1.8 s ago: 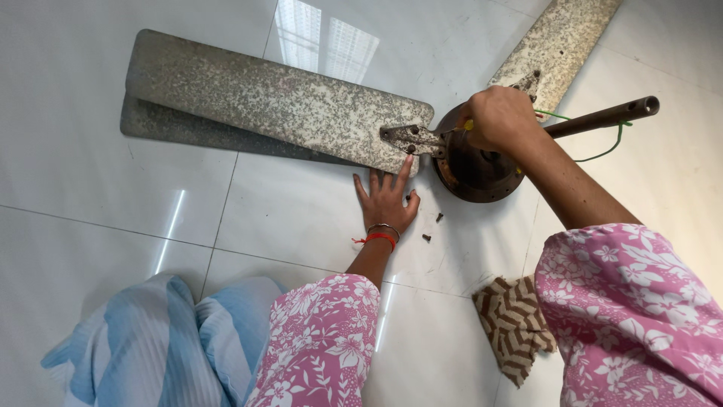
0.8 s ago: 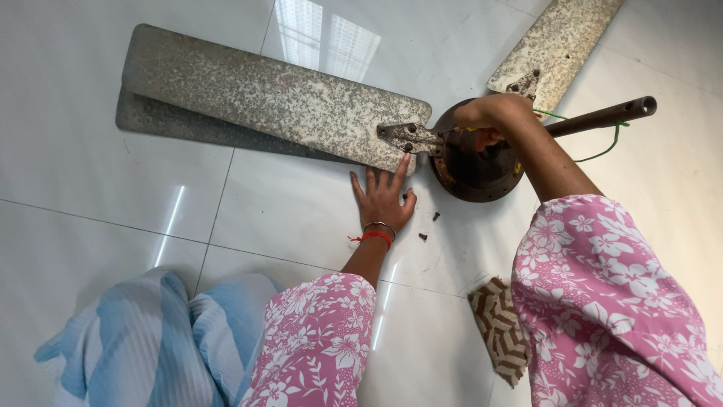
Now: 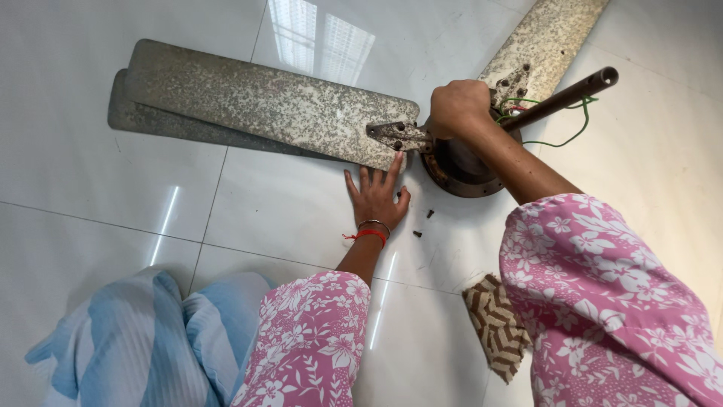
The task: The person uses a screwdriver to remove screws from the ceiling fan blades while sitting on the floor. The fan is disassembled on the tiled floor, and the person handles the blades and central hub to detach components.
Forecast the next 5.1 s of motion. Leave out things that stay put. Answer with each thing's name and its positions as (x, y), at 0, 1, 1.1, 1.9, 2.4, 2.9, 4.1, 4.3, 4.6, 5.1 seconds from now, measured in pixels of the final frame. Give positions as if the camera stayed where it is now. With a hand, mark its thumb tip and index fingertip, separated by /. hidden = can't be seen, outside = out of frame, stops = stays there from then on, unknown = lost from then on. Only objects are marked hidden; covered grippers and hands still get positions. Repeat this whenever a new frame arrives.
yellow-handled screwdriver: hidden hidden hidden hidden hidden hidden (425, 191) (410, 192) (421, 199) (421, 199)
right hand: (443, 128)/(452, 120) (447, 128)/(460, 121) (443, 126)/(456, 119) (460, 122)/(462, 124) (445, 123)/(453, 123) (453, 121)/(454, 119) (421, 192)/(425, 183) (418, 176)/(424, 170) (424, 132)/(431, 132) (429, 133)/(436, 133)

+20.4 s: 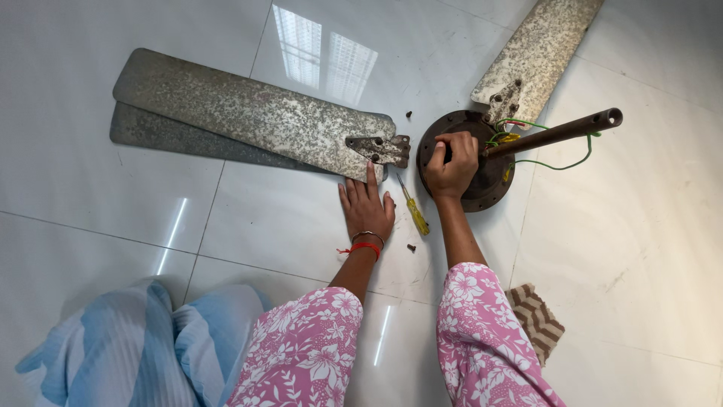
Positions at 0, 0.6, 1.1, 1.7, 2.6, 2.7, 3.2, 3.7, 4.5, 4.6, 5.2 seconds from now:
left hand: (387, 195)/(366, 164) (380, 190)/(369, 163) (400, 216)/(381, 186) (396, 217)/(385, 185) (399, 227)/(387, 189) (399, 216)/(387, 184) (397, 216)/(386, 186) (397, 216)/(385, 187) (397, 219)/(387, 190) (398, 218)/(387, 189) (393, 222)/(384, 220)
right hand: (442, 144)/(439, 142) (438, 145)/(436, 145) (432, 137)/(432, 137) (406, 114)/(406, 107) (402, 186)/(404, 180) (434, 174)/(445, 174) (483, 140)/(485, 150) (481, 150)/(492, 148) (482, 168)/(490, 156) (484, 167)/(487, 156) (475, 161)/(475, 148)

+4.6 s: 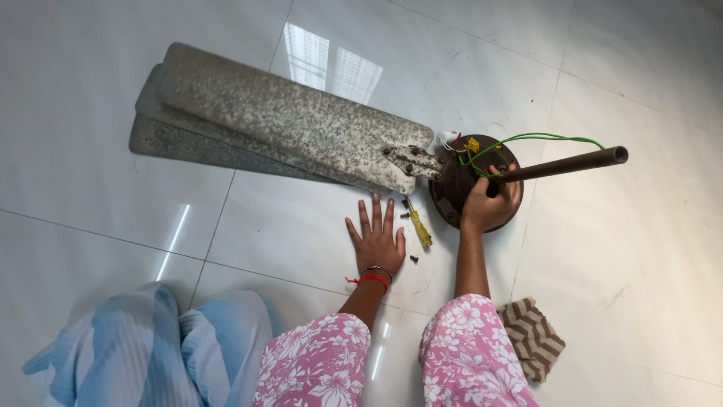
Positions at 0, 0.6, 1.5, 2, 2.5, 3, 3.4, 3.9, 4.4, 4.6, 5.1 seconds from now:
yellow-handled screwdriver: (418, 225) (418, 225) (432, 225) (483, 186) (487, 181) (485, 181) (482, 159) (479, 173) (475, 186) (482, 186) (475, 180)
left hand: (402, 230)/(391, 201) (397, 233)/(388, 231) (399, 229)/(385, 206) (398, 232)/(386, 209) (397, 232)/(386, 210) (397, 231)/(386, 209) (399, 230)/(387, 210) (399, 236)/(388, 222) (398, 233)/(385, 225) (399, 233)/(387, 224) (400, 231)/(390, 203)
right hand: (488, 181)/(491, 170) (480, 175)/(480, 162) (426, 220)/(432, 214) (470, 182)/(473, 184) (477, 176)/(478, 185) (478, 174)/(477, 183) (463, 158)/(466, 171) (459, 173)/(464, 179) (458, 194)/(458, 189) (464, 193)/(460, 186) (461, 183)/(456, 182)

